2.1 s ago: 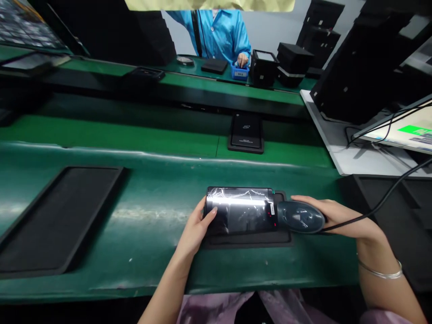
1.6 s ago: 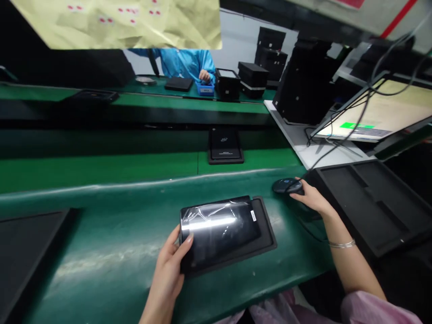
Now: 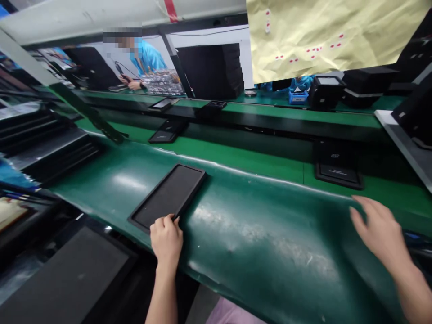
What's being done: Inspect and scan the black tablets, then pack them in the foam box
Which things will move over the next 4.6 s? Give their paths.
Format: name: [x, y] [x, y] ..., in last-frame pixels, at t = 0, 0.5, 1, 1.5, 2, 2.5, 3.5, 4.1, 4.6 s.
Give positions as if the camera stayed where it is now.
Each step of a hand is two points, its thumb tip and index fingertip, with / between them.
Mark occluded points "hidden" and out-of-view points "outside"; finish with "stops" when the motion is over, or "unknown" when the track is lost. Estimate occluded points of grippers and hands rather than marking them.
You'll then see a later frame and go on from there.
black tablet: [336, 161] [340, 163] [310, 177] [298, 242] [303, 248] [310, 260] [298, 231] [304, 231] [304, 233]
small black foam tray: [337, 166] [345, 168] [309, 177] [295, 242] [302, 249] stops
left hand: [175, 218]/[172, 216] [174, 216]/[169, 215] [210, 209]/[203, 202] [262, 244]/[258, 217] [276, 265]/[272, 222] [261, 240]/[255, 217] [269, 212]/[267, 206] [271, 213]/[272, 206] [270, 213]/[268, 206]

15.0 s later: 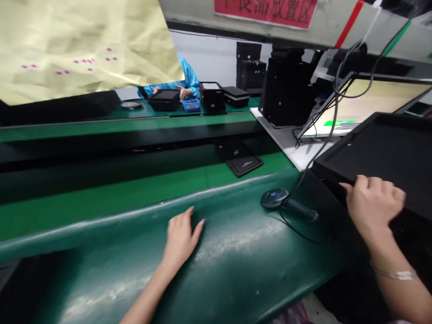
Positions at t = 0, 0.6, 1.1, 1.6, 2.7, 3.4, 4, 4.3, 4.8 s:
black tablet: [238, 156] [244, 153] [240, 151] [194, 226] [201, 272] [211, 241] [212, 238] stops
small black foam tray: [239, 158] [245, 155] [241, 155] [202, 226] [215, 264] [217, 248] stops
large black foam box tray: [385, 157] [386, 189] [377, 192] hidden hidden hidden hidden hidden hidden
left hand: [201, 218]/[191, 208] [248, 167]/[240, 162] [235, 156]/[232, 156] [208, 248]/[207, 242] [220, 291]/[187, 272] [190, 228]/[187, 224] [191, 228]/[192, 223] [192, 228]/[191, 223] [191, 227]/[188, 224]
right hand: [341, 182]/[353, 188] [328, 184]/[340, 191] [323, 185]/[336, 185] unknown

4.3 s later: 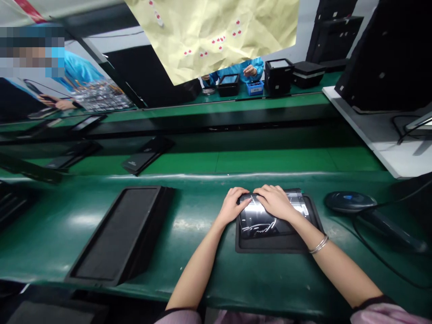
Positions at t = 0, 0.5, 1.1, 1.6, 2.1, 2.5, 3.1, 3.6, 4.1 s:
black tablet: [273, 214] [273, 214] [272, 215] [291, 222] [301, 260] [314, 281] [283, 290] [259, 297] [263, 277]
left hand: [251, 199]/[250, 195] [251, 198]/[248, 195] [251, 199]/[248, 195] [239, 224]/[250, 204] outside/[259, 258] outside/[265, 262] unknown
right hand: [258, 197]/[254, 194] [258, 197]/[253, 194] [301, 204]/[304, 207] [325, 211]/[321, 199] [316, 222]/[311, 209] [332, 220]/[323, 207] unknown

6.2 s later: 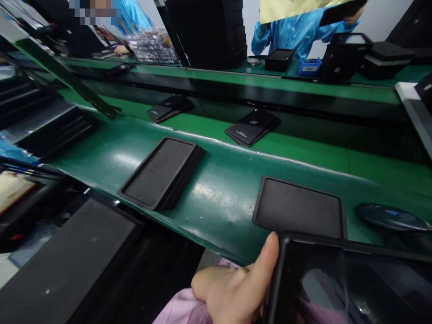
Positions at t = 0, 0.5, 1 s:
corded barcode scanner: [390, 218] [390, 218] [383, 240]

